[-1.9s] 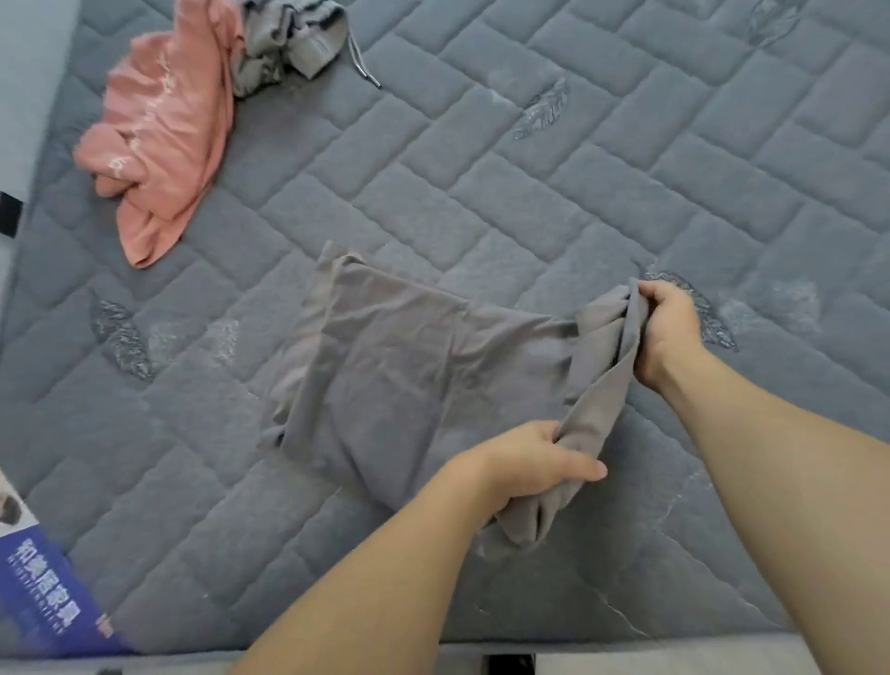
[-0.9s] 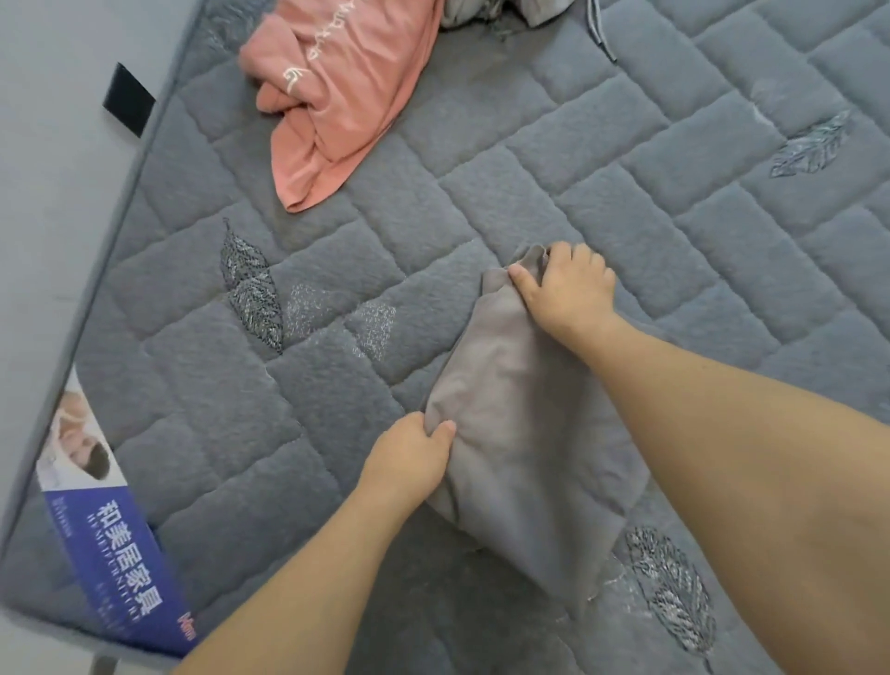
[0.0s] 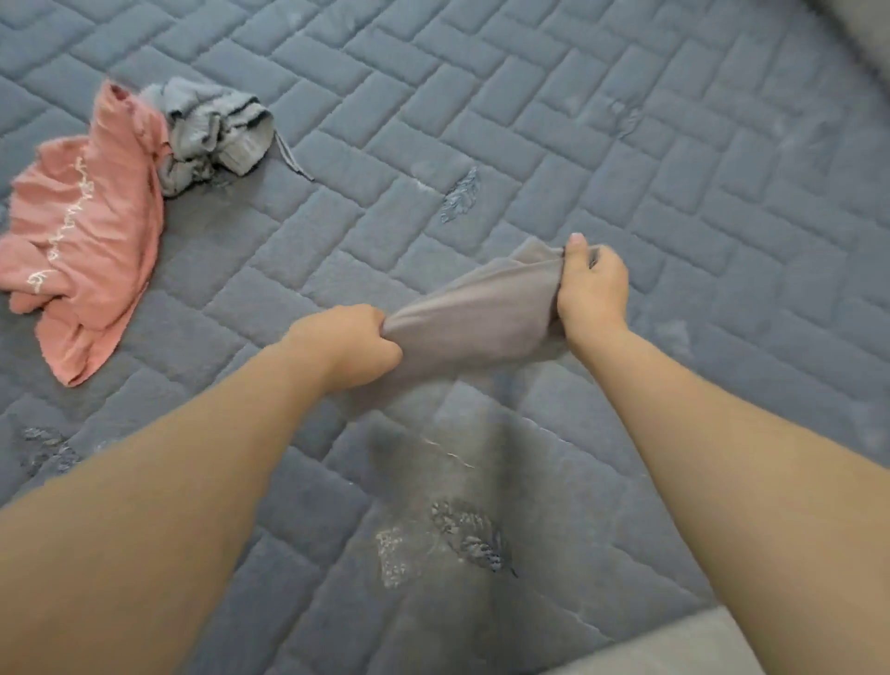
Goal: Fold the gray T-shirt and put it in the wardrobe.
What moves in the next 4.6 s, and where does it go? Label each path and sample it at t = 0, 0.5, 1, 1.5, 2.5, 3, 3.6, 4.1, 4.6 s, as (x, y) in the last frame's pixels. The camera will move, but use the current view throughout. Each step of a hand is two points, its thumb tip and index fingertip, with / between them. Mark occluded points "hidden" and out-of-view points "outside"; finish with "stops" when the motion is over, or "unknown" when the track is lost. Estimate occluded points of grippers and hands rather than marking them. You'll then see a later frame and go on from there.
gray T-shirt: (470, 323) outside hidden hidden hidden hidden hidden hidden hidden
left hand: (385, 349)/(374, 348) outside unknown

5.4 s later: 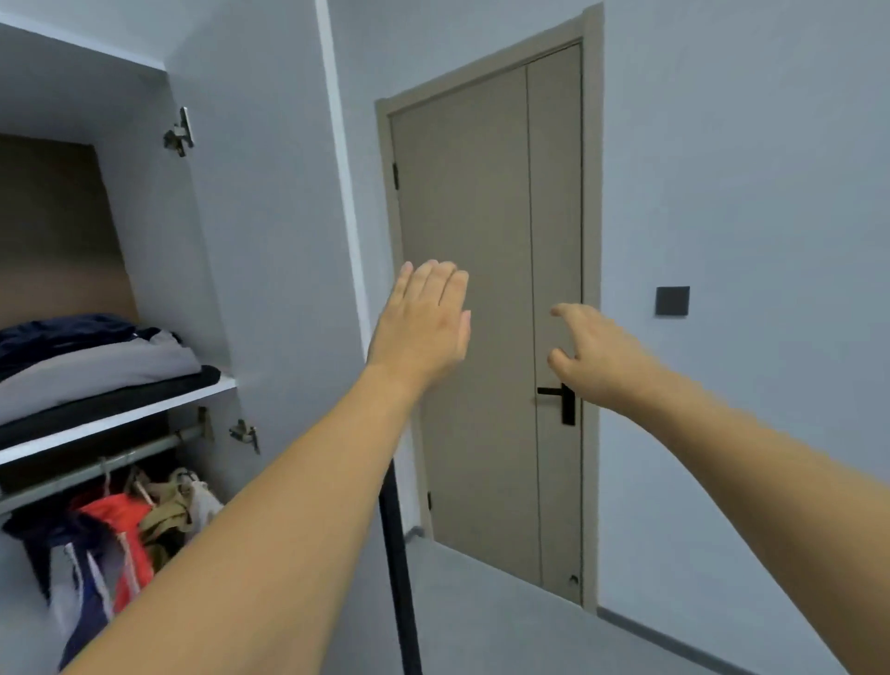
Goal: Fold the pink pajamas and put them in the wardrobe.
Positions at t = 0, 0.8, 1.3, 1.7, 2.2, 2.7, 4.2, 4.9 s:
left hand: (461, 311)/(455, 270) (848, 377)/(840, 351) outside outside outside outside outside outside
right hand: (554, 343)/(553, 302) outside outside outside outside outside outside unknown

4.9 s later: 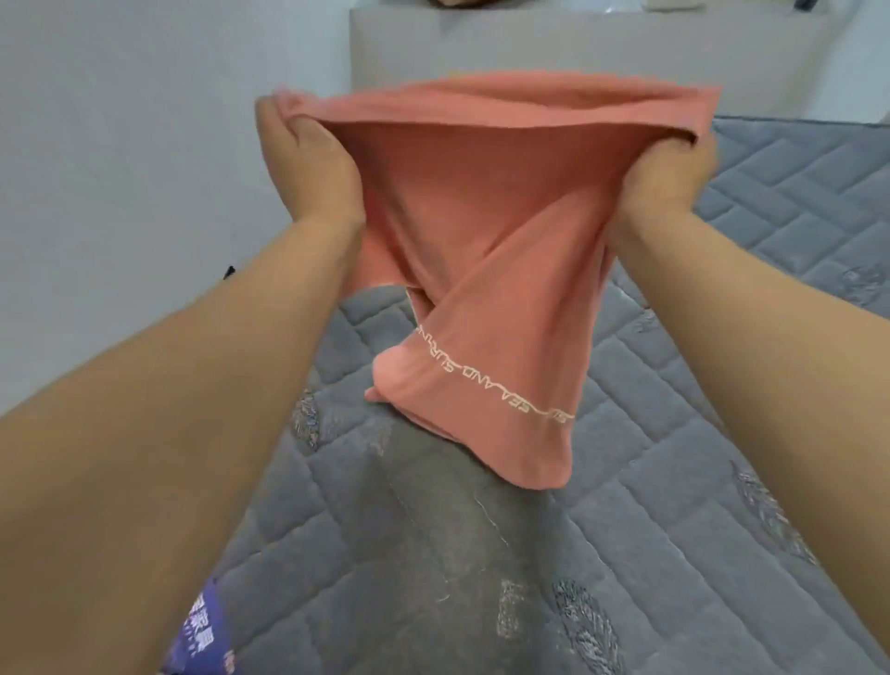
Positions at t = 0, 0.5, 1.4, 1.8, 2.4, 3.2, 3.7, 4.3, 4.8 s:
pink pajama top: (487, 264) (498, 495) (515, 525) (525, 521) (538, 499) (500, 473) (513, 478) (509, 468) (504, 458)
left hand: (288, 131)/(317, 117) (346, 621)/(331, 638) (449, 530)/(449, 520) (459, 437)/(449, 408) (333, 463)/(318, 475) (372, 437)/(354, 419) (459, 382)/(452, 338) (445, 358)/(441, 365) (457, 442)/(450, 409)
right hand: (670, 133)/(652, 110) (556, 619)/(571, 623) (585, 625)/(596, 627) (585, 448)/(606, 419) (684, 448)/(692, 448) (561, 339)/(553, 331) (654, 435)/(656, 419) (547, 368)/(550, 367) (560, 457)/(577, 430)

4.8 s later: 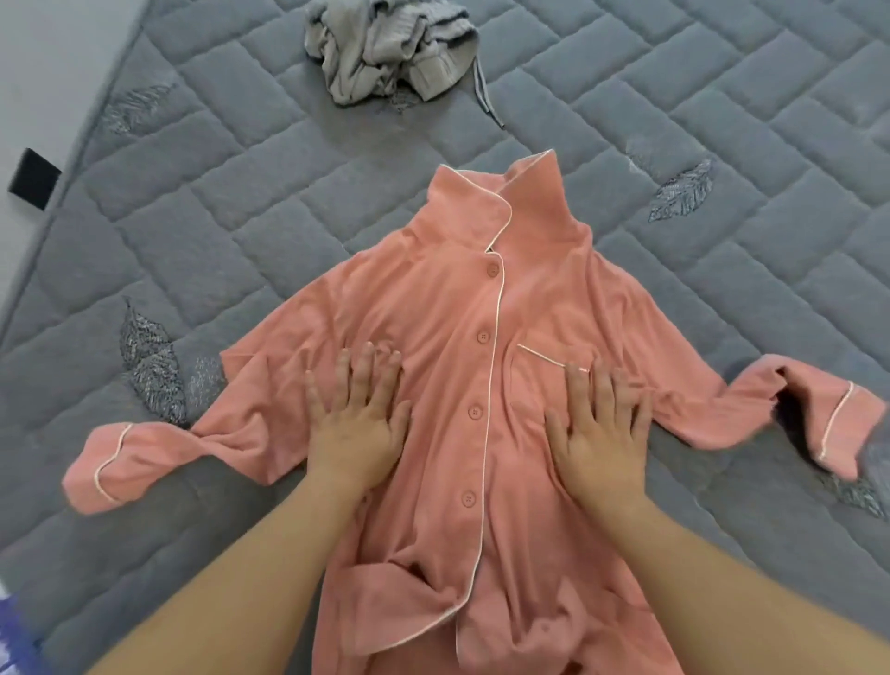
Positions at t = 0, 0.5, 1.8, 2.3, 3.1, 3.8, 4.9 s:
pink pajama top: (476, 452) (472, 462) (481, 487) (491, 435) (597, 364) (617, 374) (573, 426)
left hand: (403, 404)/(390, 356) (303, 552)/(268, 517) outside (682, 406)/(675, 379) (754, 336)/(730, 332) (771, 349)/(754, 328) (767, 387)/(748, 336)
right hand: (553, 413)/(574, 371) (617, 602)/(633, 603) outside (809, 401)/(835, 412) outside outside (833, 433)/(863, 391)

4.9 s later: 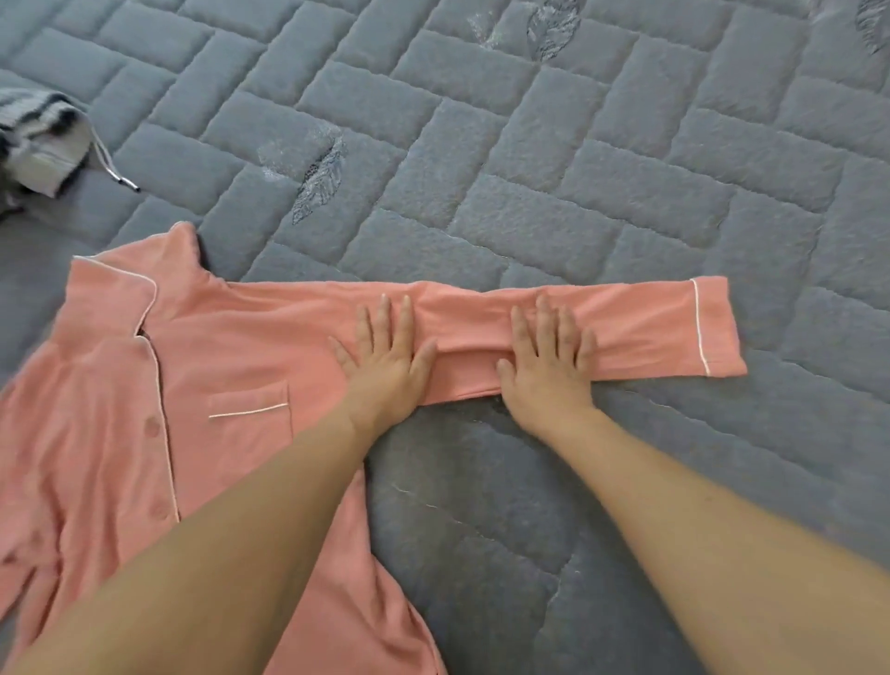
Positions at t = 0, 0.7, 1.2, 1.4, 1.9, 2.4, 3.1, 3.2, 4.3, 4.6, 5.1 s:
pink pajama top: (167, 487) (178, 571) (87, 601) outside (31, 551) outside (3, 609) (73, 575) (159, 458) (168, 494) (162, 547)
left hand: (429, 340)/(404, 297) outside outside outside outside outside outside outside (93, 303)/(95, 311) (54, 292)/(53, 286) (85, 375)/(87, 341)
right hand: (503, 357)/(519, 303) (60, 479)/(69, 441) outside outside outside outside outside outside (194, 275)/(212, 264) (178, 262)/(190, 260) (137, 362)/(145, 325)

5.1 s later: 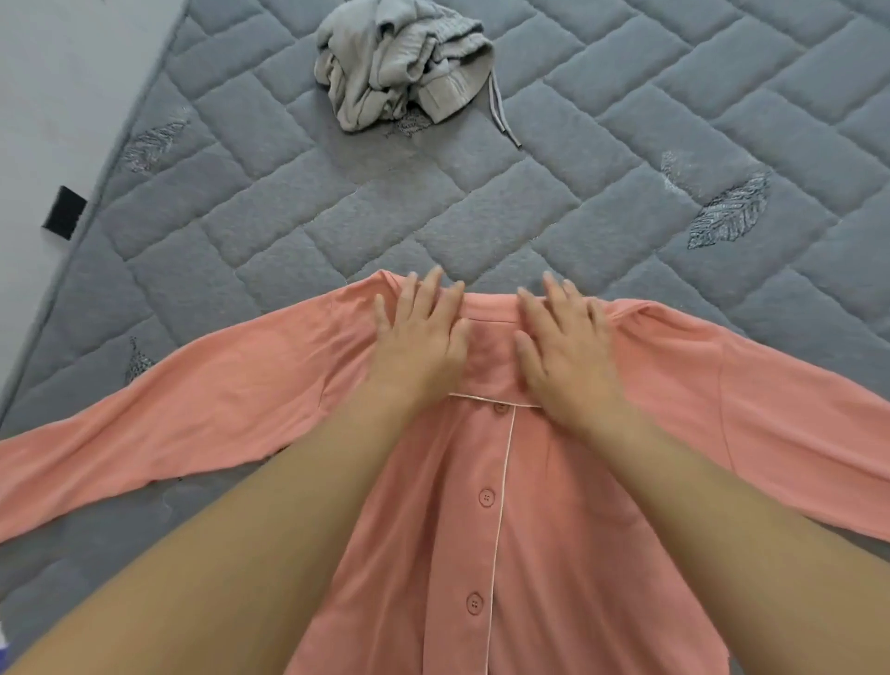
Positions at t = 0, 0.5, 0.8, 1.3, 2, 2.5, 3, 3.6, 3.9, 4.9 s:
pink pajama top: (487, 536) (492, 491) (492, 532) (354, 579) (242, 575) (495, 561) (585, 573) (611, 570) (656, 593) (501, 591)
left hand: (458, 322)/(456, 285) (463, 342)/(449, 294) (459, 339)/(443, 286) (22, 521)/(35, 530) (26, 497)/outside (444, 349)/(453, 314) (637, 381)/(623, 364) outside outside (368, 458)/(371, 462)
right hand: (523, 334)/(528, 296) (506, 342)/(522, 293) (513, 336)/(530, 288) (116, 395)/(106, 365) outside (518, 205)/(498, 197) (768, 362)/(757, 363) outside outside (458, 342)/(464, 345)

